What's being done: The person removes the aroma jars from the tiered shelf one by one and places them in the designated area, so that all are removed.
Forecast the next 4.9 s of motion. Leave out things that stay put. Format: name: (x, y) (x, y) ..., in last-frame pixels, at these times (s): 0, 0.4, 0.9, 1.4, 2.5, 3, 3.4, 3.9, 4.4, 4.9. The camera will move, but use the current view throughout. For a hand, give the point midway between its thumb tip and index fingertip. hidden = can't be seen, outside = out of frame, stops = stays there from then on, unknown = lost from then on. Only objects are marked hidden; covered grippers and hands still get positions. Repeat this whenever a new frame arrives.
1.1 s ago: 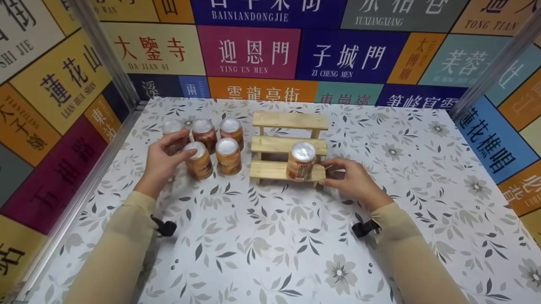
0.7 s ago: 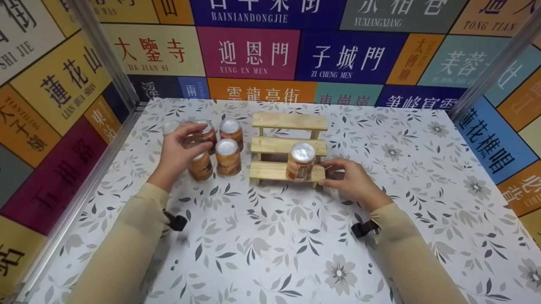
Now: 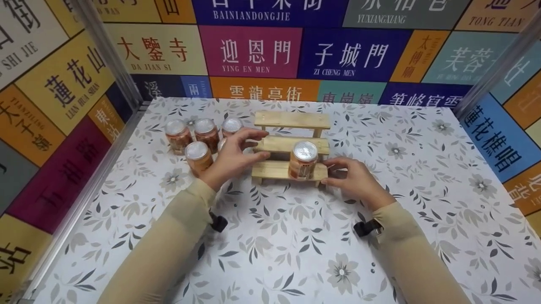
orange can-shaped aroma jar with silver lid: (303, 160) (303, 160) (303, 160) (302, 161) (285, 166) (262, 168) (236, 172) (205, 176) (179, 172) (174, 163)
left hand: (273, 139) (292, 145) (303, 149) (309, 148) (291, 153) (267, 156) (240, 159) (207, 165) (181, 161) (175, 150)

